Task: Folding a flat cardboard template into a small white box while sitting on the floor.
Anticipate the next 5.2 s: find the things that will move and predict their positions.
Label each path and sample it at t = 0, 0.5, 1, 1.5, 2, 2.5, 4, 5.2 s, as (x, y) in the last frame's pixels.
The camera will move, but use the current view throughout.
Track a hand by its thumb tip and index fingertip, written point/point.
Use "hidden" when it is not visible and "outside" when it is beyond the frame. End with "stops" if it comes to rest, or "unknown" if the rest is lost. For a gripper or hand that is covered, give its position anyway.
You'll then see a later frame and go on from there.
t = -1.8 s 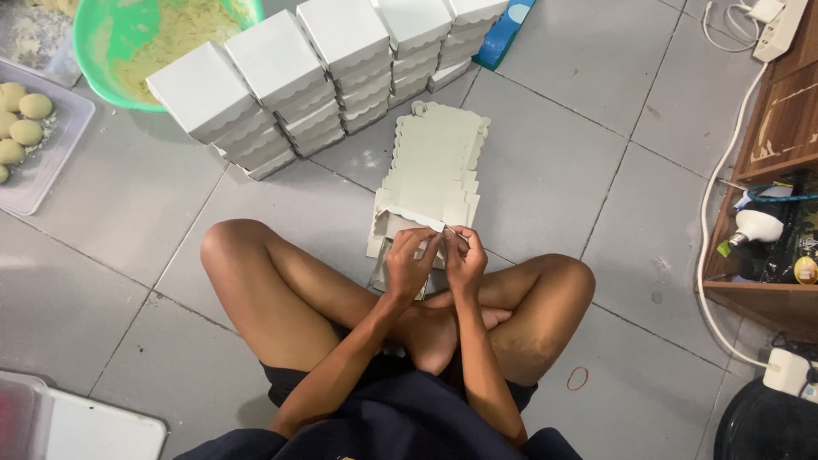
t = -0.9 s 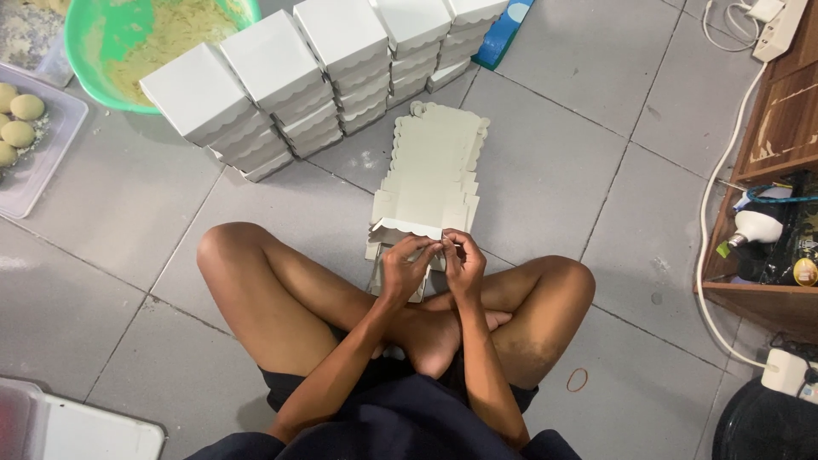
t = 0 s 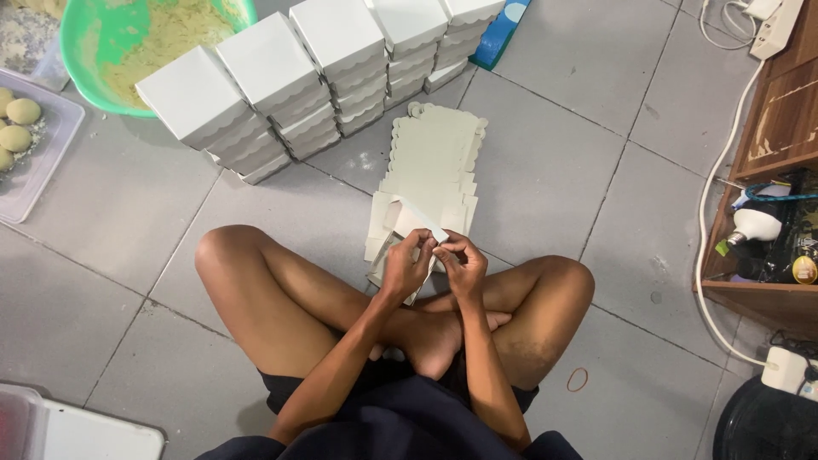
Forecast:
small white scalloped cardboard box: (404, 240) (399, 243) (442, 204) (427, 202) (420, 189) (419, 189) (419, 195) (425, 242)
left hand: (430, 241)/(434, 240) (448, 258)/(443, 240) (426, 254)/(433, 265) (429, 262)/(432, 249) (422, 241)/(422, 238) (425, 248)/(425, 237) (424, 248)/(426, 237) (413, 203)/(422, 186)
right hand: (434, 248)/(442, 247) (448, 241)/(453, 238) (517, 233)/(482, 219) (437, 233)/(437, 234) (431, 240)/(429, 241) (430, 238)/(427, 243) (419, 250)/(430, 251) (459, 264)/(463, 228)

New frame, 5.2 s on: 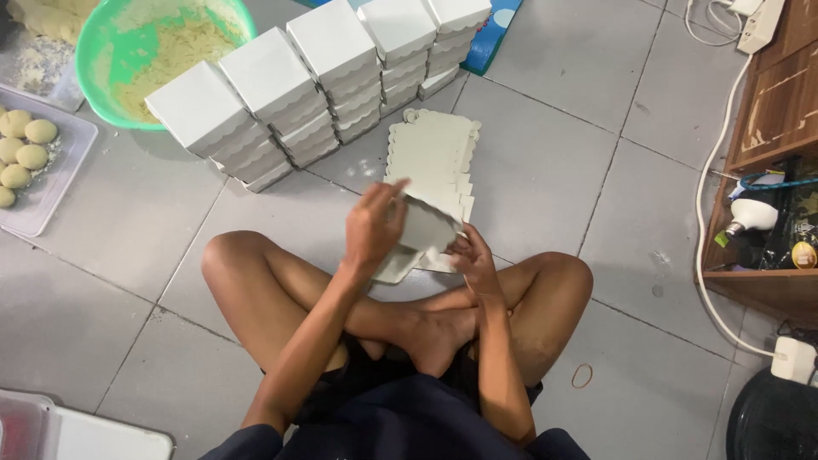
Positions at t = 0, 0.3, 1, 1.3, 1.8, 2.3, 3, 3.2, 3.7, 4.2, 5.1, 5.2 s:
small white scalloped cardboard box: (415, 236) (420, 235) (425, 211) (429, 214) (428, 208) (428, 207) (414, 204) (432, 154) (410, 35) (414, 30) hidden hidden
white scalloped cardboard box template: (429, 172) (429, 172) (429, 172) (429, 172) (429, 172) (429, 172) (429, 172) (429, 172) (429, 172) (429, 172) (443, 187) (443, 188)
left hand: (401, 198)/(409, 180) (392, 201)/(395, 183) (411, 222)/(423, 225) (392, 243)/(396, 201) (406, 222)/(407, 226) (399, 214)/(400, 227) (402, 215)/(391, 206) (385, 206)/(382, 196) (402, 219)/(397, 212) (397, 223)/(383, 211) (405, 228)/(392, 208) (406, 224)/(394, 209)
right hand: (450, 258)/(454, 224) (447, 230)/(449, 213) (480, 208)/(459, 204) (453, 216)/(462, 207) (449, 218)/(454, 210) (447, 219)/(452, 215) (429, 214)/(444, 200) (461, 160)/(443, 178) (475, 16)/(466, 18) (465, 186)/(479, 178) (455, 237)/(464, 234) (461, 235)/(464, 239)

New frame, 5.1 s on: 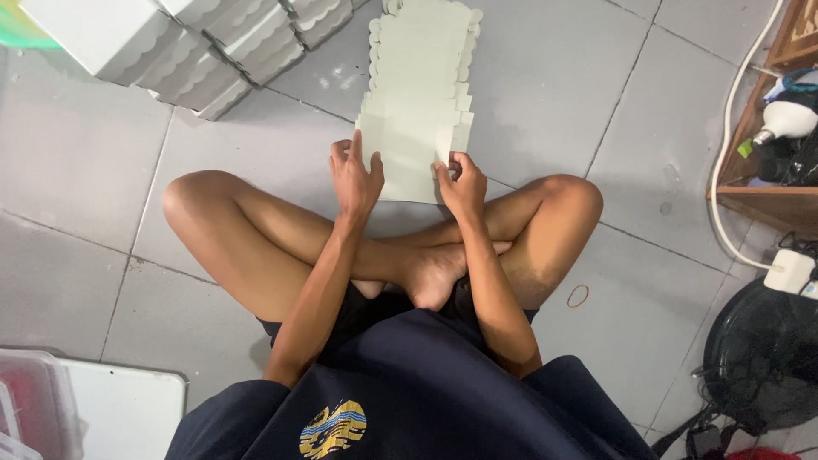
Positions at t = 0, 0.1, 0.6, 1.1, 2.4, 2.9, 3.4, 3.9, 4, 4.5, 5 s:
white scalloped cardboard box template: (414, 109) (416, 110) (424, 76) (416, 101) (390, 82) (383, 84) (377, 92) (374, 96) (363, 95) (359, 101) (353, 103)
left hand: (376, 158)/(359, 134) (377, 152)/(362, 134) (359, 137)/(367, 131) (372, 146)/(366, 139) (409, 172)/(400, 169) (404, 156)/(394, 164) (416, 171)/(406, 170) (418, 182)/(416, 162) stops
right hand: (434, 165)/(445, 160) (441, 163)/(445, 167) (469, 153)/(461, 154) (471, 146)/(471, 140) (431, 159)/(431, 152) (420, 166)/(425, 172) (413, 169)/(414, 173) (423, 164)/(426, 170) (423, 163)/(428, 169) (423, 161)/(426, 169) (418, 160)/(420, 168)

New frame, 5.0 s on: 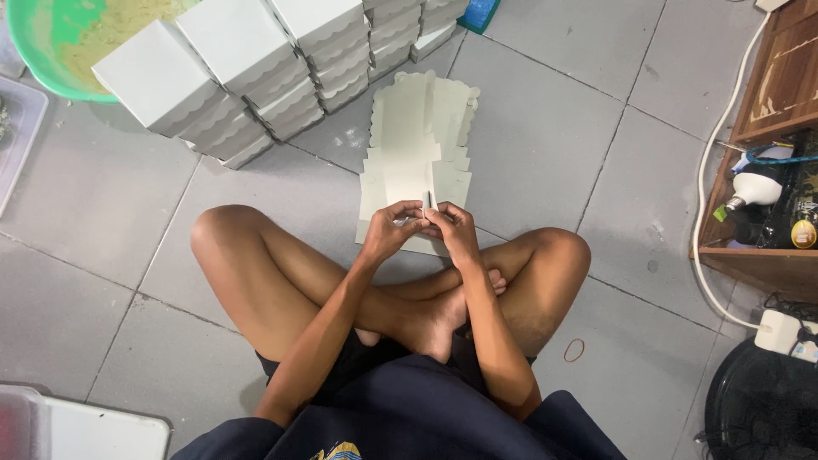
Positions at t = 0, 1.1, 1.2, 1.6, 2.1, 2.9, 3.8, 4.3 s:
white scalloped cardboard box template: (400, 156) (402, 154) (401, 153) (412, 166) (421, 191) (400, 178) (385, 160) (399, 190)
left hand: (429, 227)/(424, 206) (423, 212)/(417, 201) (424, 211)/(421, 202) (427, 226)/(427, 218) (428, 236)/(430, 225) (424, 235)/(426, 224) (423, 216)/(427, 204) (444, 263)/(448, 245)
right hand: (427, 210)/(429, 217) (427, 213)/(426, 217) (427, 211)/(427, 216) (423, 228)/(427, 230) (438, 234)/(445, 236) (438, 228)/(438, 231) (414, 204)/(426, 182) (456, 197)/(454, 183)

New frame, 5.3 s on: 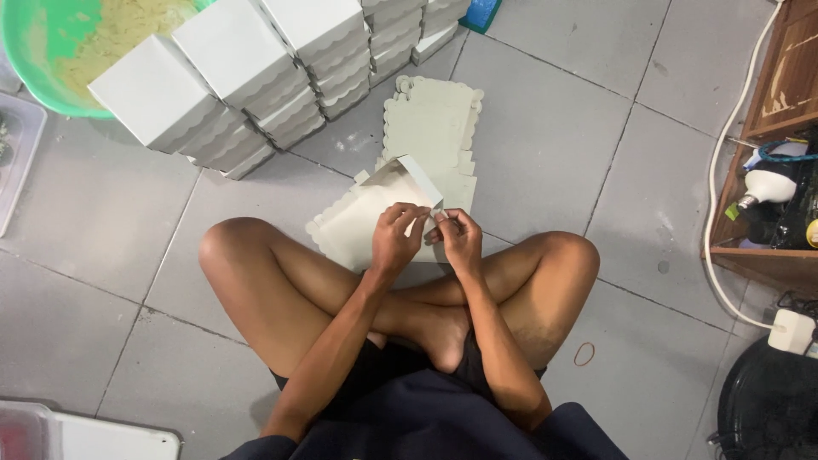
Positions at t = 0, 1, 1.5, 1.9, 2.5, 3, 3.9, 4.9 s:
left hand: (424, 215)/(428, 212) (421, 216)/(424, 214) (426, 220)/(430, 218) (420, 219)/(424, 217) (421, 222)/(426, 217) (425, 224)/(426, 216) (429, 224)/(437, 210) (435, 233)/(443, 217)

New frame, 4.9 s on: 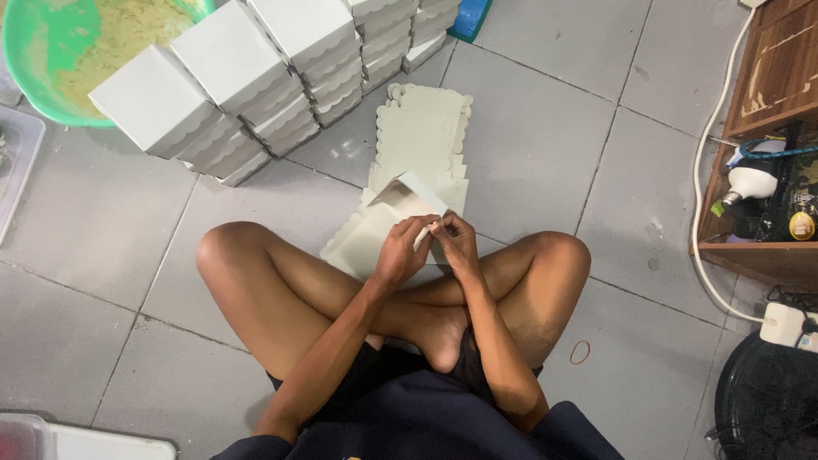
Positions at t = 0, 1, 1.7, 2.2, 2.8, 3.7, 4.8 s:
white scalloped cardboard box template: (383, 226) (422, 185) (416, 185) (409, 194) (418, 193) (411, 195) (411, 198)
left hand: (431, 235)/(438, 219) (398, 214)/(399, 204) (395, 206)/(399, 199) (398, 211)/(362, 193) (402, 210)/(385, 190) (373, 204)/(385, 204) (379, 200)/(385, 199)
right hand: (427, 222)/(435, 233) (448, 211)/(456, 197) (456, 209)/(446, 198) (443, 214)/(437, 213) (447, 218)/(447, 210) (433, 214)/(430, 201) (436, 226)/(428, 207)

